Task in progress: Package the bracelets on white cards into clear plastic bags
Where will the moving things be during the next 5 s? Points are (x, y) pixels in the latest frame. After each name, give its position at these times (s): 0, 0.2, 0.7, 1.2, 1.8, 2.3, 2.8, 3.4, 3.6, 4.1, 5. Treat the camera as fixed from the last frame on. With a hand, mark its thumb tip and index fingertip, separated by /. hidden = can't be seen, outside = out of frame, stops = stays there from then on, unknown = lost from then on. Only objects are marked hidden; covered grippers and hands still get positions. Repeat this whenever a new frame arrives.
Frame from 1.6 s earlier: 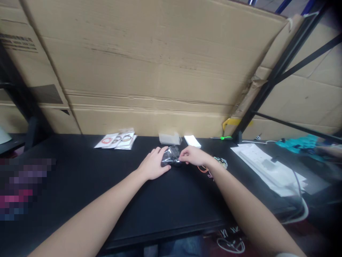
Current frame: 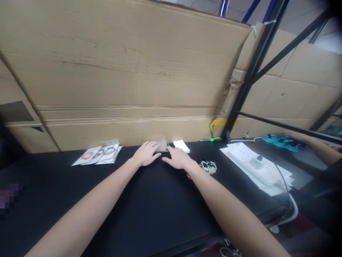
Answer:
white backing card: (110, 151) (110, 151) (112, 152) (115, 144) (156, 154) (157, 159) (158, 163) (158, 163) (157, 163) (159, 164) (179, 141)
clear plastic bag: (111, 149) (111, 149) (113, 149) (116, 141) (156, 153) (157, 158) (159, 162) (158, 162) (158, 162) (160, 164) (157, 159)
brown bracelet with tan bar: (110, 151) (110, 151) hidden hidden (153, 155) (153, 160) (155, 166) (155, 166) (154, 166) (154, 167) (154, 161)
left hand: (161, 154)/(163, 146) (150, 151)/(149, 144) (115, 158)/(113, 152) (114, 150)/(117, 142) (146, 164)/(157, 156) (158, 187)/(160, 161) (160, 175)/(157, 153) (156, 173)/(156, 154) (157, 172)/(156, 154) (155, 174)/(160, 155) (153, 168)/(152, 151)
right hand: (163, 158)/(166, 150) (165, 157)/(169, 152) (166, 162)/(168, 158) (166, 161)/(167, 157) (158, 159)/(161, 145) (164, 152)/(165, 152) (166, 153)/(168, 151) (162, 159)/(162, 162) (161, 158)/(162, 161) (161, 163)/(161, 167) (184, 139)/(184, 139)

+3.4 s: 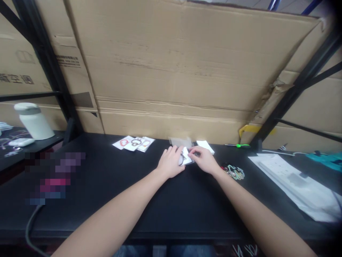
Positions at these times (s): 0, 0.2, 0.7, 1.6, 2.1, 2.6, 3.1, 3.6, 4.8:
white backing card: (185, 156) (185, 156) (187, 158) (207, 140) (205, 146) (202, 143) (206, 146) stops
clear plastic bag: (186, 156) (186, 156) (189, 158) (185, 153) (186, 155) (185, 154) (188, 158) (186, 165) (186, 142)
brown bracelet with tan bar: (182, 158) (182, 158) (182, 160) (182, 155) (182, 156) (181, 156) (184, 161) (184, 167) (214, 180)
left hand: (184, 165)/(185, 148) (185, 164)/(185, 148) (183, 166)/(189, 149) (181, 161)/(181, 145) (181, 163)/(182, 148) (181, 163)/(182, 148) (183, 170)/(188, 151) (187, 176)/(190, 156) (180, 146)/(181, 142)
right hand: (190, 154)/(190, 157) (191, 153)/(190, 156) (191, 157)/(189, 161) (213, 139)/(212, 138) (205, 138)/(213, 135) (199, 144)/(205, 138) (195, 175)/(183, 160) (197, 179)/(191, 175) (187, 153)/(190, 146)

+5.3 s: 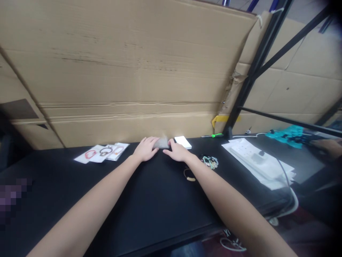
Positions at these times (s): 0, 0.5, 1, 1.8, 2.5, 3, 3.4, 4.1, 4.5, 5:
white backing card: (118, 151) (127, 151) (141, 162) (153, 158) (154, 158) (155, 158) (158, 161) (186, 139) (179, 141) (183, 142)
clear plastic bag: (119, 150) (128, 150) (142, 161) (153, 157) (154, 157) (156, 157) (158, 161) (158, 158) (158, 158) (157, 160)
pale pink bracelet: (118, 151) (128, 157) (139, 163) (151, 160) (152, 162) (153, 163) (155, 166) stops
left hand: (159, 148)/(160, 139) (136, 160)/(136, 152) (140, 169)/(144, 155) (157, 167)/(152, 146) (154, 166)/(154, 146) (154, 168)/(156, 147) (155, 170)/(160, 149) (155, 169)/(156, 148) (157, 169)/(157, 148) (156, 171)/(158, 150)
right hand: (164, 151)/(169, 145) (166, 156)/(169, 151) (164, 161)/(165, 157) (160, 158)/(159, 160) (161, 156)/(161, 154) (162, 153)/(161, 157) (162, 160)/(163, 164) (182, 132)/(185, 134) (177, 147)/(186, 138) (168, 167)/(164, 163)

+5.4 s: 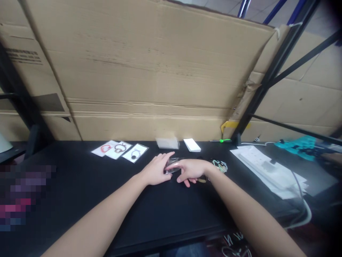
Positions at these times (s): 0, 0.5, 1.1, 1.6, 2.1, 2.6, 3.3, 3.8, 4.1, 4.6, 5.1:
clear plastic bag: (173, 164) (166, 151) (173, 141) (174, 142) (169, 141) (169, 141) hidden hidden hidden hidden hidden
pale pink bracelet: (170, 168) (192, 167) (195, 171) stops
white backing card: (135, 153) (135, 153) (135, 153) (135, 153) (163, 161) (169, 163) (167, 159) (168, 157) (167, 158) (170, 160) (176, 156)
clear plastic bag: (136, 152) (136, 152) (136, 152) (136, 152) (164, 160) (170, 163) (168, 159) (169, 155) (168, 157) (171, 160) (169, 160)
lavender bracelet with black charm: (135, 154) (135, 154) (135, 154) (135, 154) (148, 159) (165, 165) (163, 163) (163, 160) (163, 162) stops
left hand: (170, 175)/(175, 153) (162, 160)/(167, 145) (167, 146)/(166, 140) (172, 149)/(173, 142) (161, 174)/(168, 163) (170, 172)/(171, 155) (169, 168)/(166, 149) (168, 166)/(166, 148) (168, 166)/(167, 148) stops
right hand: (180, 184)/(168, 169) (189, 170)/(199, 173) (174, 155)/(176, 145) (175, 154)/(178, 147) (177, 168)/(178, 159) (176, 164)/(177, 166) (176, 161)/(177, 164) (180, 156)/(177, 154) (173, 157)/(174, 159) (176, 154)/(174, 157) (180, 153)/(182, 156)

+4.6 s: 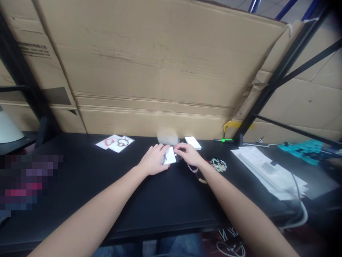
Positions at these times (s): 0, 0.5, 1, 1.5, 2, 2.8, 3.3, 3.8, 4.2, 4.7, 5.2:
white backing card: (170, 156) (175, 152) (198, 140) (190, 141) (193, 142) stops
clear plastic bag: (170, 156) (169, 156) (171, 157) (171, 157) (171, 157) (170, 159) (171, 135) (173, 140) (174, 140) (171, 139) (169, 139)
lavender bracelet with black charm: (165, 158) (165, 158) (166, 160) (166, 159) (166, 159) (186, 164) (182, 165) stops
white backing card: (122, 143) (122, 143) (122, 143) (122, 143) (122, 143) (122, 143) (122, 143) (122, 143) (122, 143) (122, 143) (157, 153)
clear plastic bag: (123, 142) (123, 142) (123, 142) (123, 142) (123, 142) (123, 142) (123, 142) (123, 142) (123, 142) (123, 142) (158, 152)
dark brown bracelet: (122, 142) (122, 142) (122, 142) (122, 142) (122, 142) (122, 142) (122, 142) (122, 142) (122, 142) (122, 142) (141, 148)
left hand: (169, 165)/(171, 147) (170, 164)/(170, 146) (169, 165)/(170, 149) (170, 166)/(170, 150) (170, 166)/(170, 148) (165, 169)/(170, 149) (166, 140)/(167, 130) (168, 144)/(169, 140) (170, 142)/(170, 140) (165, 141)/(164, 132) (157, 157)/(160, 149)
right hand: (176, 150)/(174, 153) (180, 150)/(182, 153) (193, 133)/(195, 135) (189, 147)/(196, 139) (184, 144)/(183, 147) (189, 168)/(192, 167) (176, 156)/(176, 142) (173, 151)/(176, 144) (173, 151)/(175, 144) (175, 150)/(177, 140) (175, 159)/(175, 152)

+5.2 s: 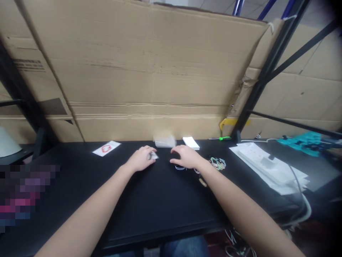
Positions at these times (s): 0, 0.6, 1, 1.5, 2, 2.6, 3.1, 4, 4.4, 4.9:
white backing card: (153, 156) (164, 158) (163, 156) (163, 156) (165, 156) (196, 136) (189, 140) (185, 141) stops
clear plastic bag: (154, 155) (164, 157) (165, 155) (164, 155) (166, 155) (165, 153) (165, 153) (164, 154) (164, 161) (166, 159)
dark brown bracelet: (138, 153) (162, 159) (160, 158) (160, 158) (161, 157) (162, 156) (162, 156) (162, 157) (164, 162) (188, 159)
left hand: (154, 160)/(156, 152) (166, 165)/(170, 151) (163, 164)/(162, 146) (162, 162)/(164, 145) (162, 162)/(168, 148) (163, 161)/(163, 146) (163, 161)/(163, 146) (162, 162)/(164, 146) (163, 168)/(169, 150) (163, 168)/(167, 152)
right hand: (171, 161)/(171, 154) (171, 158)/(170, 159) (172, 152)/(172, 151) (168, 154)/(168, 155) (167, 156)/(167, 159) (193, 130)/(191, 132) (185, 142)/(196, 137) (174, 151)/(172, 152) (171, 175)/(160, 163) (188, 164)/(196, 167)

